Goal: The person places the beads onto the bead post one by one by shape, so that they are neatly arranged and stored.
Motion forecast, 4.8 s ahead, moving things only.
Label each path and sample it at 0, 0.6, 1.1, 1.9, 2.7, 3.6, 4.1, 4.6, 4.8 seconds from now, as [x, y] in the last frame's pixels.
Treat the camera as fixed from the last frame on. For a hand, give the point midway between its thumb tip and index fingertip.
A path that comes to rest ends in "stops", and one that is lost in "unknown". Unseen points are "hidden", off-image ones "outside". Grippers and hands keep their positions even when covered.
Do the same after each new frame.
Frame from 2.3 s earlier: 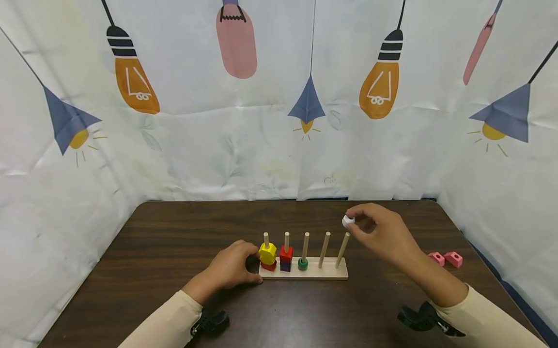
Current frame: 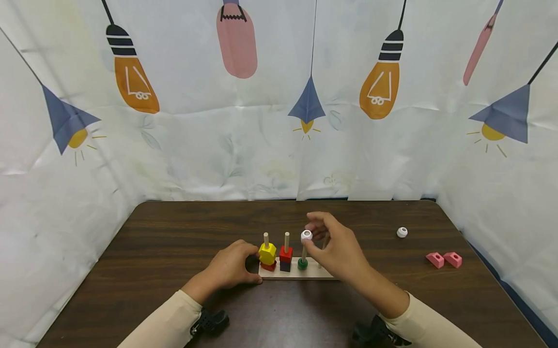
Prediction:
white round bead: [306, 236] [305, 250] [303, 258] stops
white round bead: [402, 232] [402, 232] [402, 232] [402, 232] [402, 232] [401, 232] [392, 234] [376, 229] [370, 227]
right hand: [298, 233] [305, 236] [303, 245] [313, 271] [358, 253] [393, 232] [386, 233] [369, 230] [364, 227]

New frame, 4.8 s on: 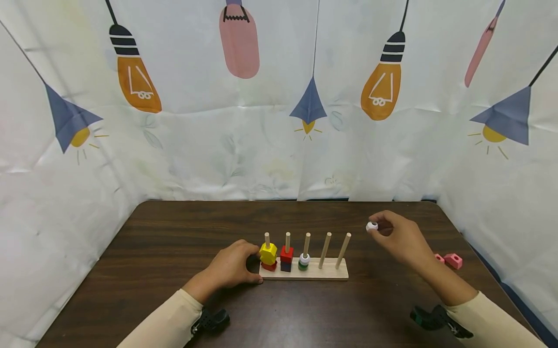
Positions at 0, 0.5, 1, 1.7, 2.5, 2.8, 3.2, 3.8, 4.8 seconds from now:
white round bead: [371, 227] [358, 225] [343, 226] [323, 229] [309, 233] [308, 234] [307, 240] [305, 252] [305, 252]
right hand: [365, 228] [350, 226] [334, 229] [313, 232] [299, 235] [297, 236] [299, 234] [305, 239] [323, 271]

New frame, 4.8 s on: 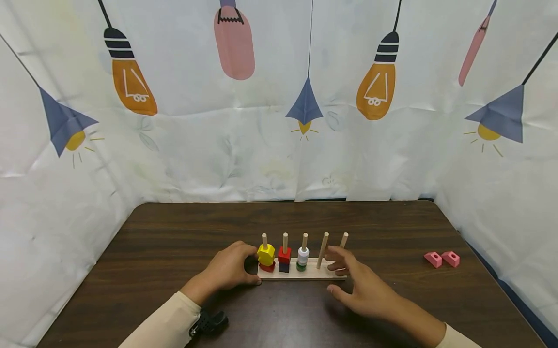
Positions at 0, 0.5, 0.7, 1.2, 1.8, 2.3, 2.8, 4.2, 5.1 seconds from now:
pink trapezoid bead: [432, 259] [432, 259] [432, 259] [432, 259] [426, 257] [410, 258] [388, 254] [349, 224] [326, 231]
right hand: [321, 271] [371, 264] [393, 257] [421, 260] [418, 260] [404, 259] [380, 257] [342, 229] [320, 237]

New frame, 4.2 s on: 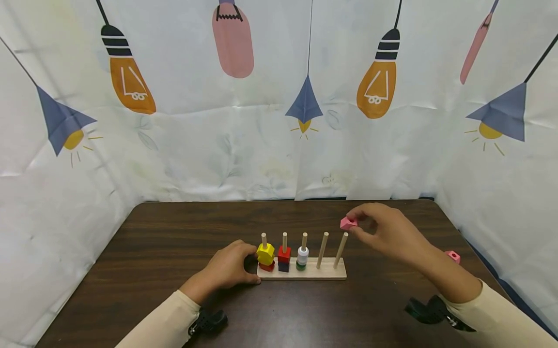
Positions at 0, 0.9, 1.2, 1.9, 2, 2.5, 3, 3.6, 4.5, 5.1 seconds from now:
pink trapezoid bead: [349, 223] [326, 230] [324, 235] [321, 248] [320, 252] [319, 264] stops
pink trapezoid bead: [452, 257] [452, 257] [452, 257] [452, 257] [452, 257] [452, 257] [452, 257] [452, 257] [451, 257] [442, 254]
right hand: [342, 228] [320, 236] [318, 238] [317, 246] [316, 251] [311, 267] [331, 261] [392, 251] [454, 255] [441, 254]

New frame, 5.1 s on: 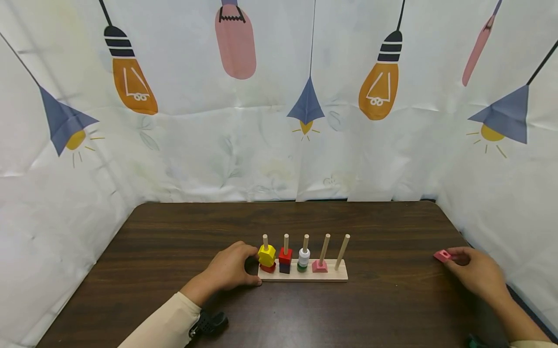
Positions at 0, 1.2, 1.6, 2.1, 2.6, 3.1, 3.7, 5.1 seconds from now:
pink trapezoid bead: [444, 256] [381, 236] [371, 234] [361, 230] [340, 231] [331, 232] [327, 237] [320, 262]
right hand: [443, 256] [380, 239] [372, 238] [362, 235] [342, 236] [332, 236] [326, 239] [319, 260]

